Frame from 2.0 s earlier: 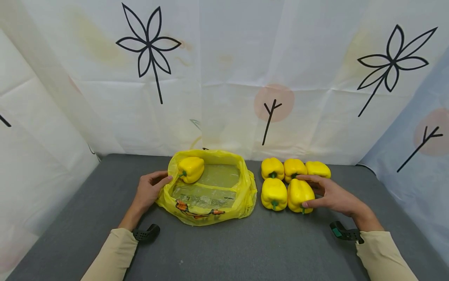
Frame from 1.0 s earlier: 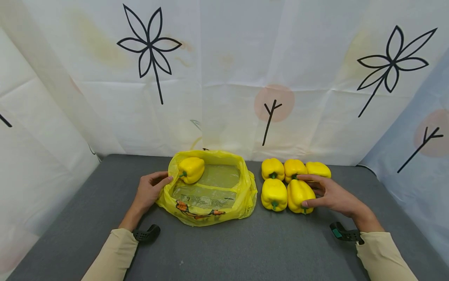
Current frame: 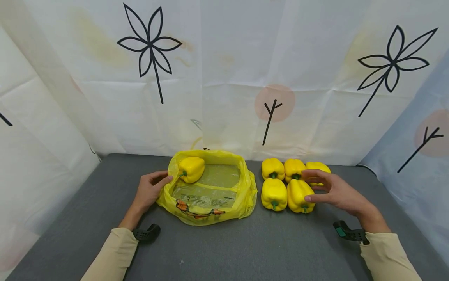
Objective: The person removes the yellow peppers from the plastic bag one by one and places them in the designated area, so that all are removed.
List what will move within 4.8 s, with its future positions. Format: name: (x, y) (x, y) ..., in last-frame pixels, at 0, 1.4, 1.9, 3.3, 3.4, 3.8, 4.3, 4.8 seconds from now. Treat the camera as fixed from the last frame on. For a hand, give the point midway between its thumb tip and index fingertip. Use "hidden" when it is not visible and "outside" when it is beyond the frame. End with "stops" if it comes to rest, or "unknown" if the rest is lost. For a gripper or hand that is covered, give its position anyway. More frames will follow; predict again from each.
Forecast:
right hand: (304, 186) (282, 164) (267, 156) (225, 142) (222, 142) (216, 141) (211, 147) (199, 157)

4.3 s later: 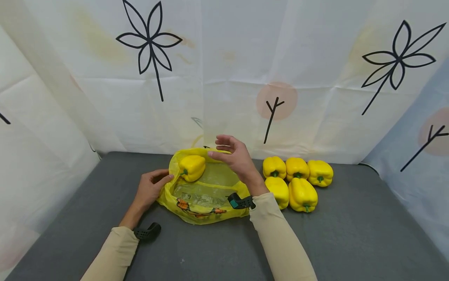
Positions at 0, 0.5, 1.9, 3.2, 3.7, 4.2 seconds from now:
right hand: (212, 146) (199, 155) (195, 164) stops

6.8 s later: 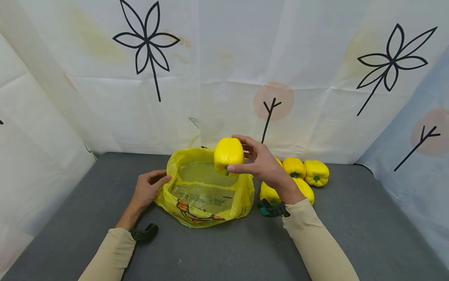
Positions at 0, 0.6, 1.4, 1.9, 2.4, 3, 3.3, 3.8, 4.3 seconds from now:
yellow bell pepper: (229, 156) (258, 162) (300, 168) (322, 175) (334, 181) (333, 189) (330, 194) (328, 196) hidden
right hand: (229, 151) (259, 157) (301, 164) (324, 171) (336, 177) (334, 184) (331, 189) (329, 191) unknown

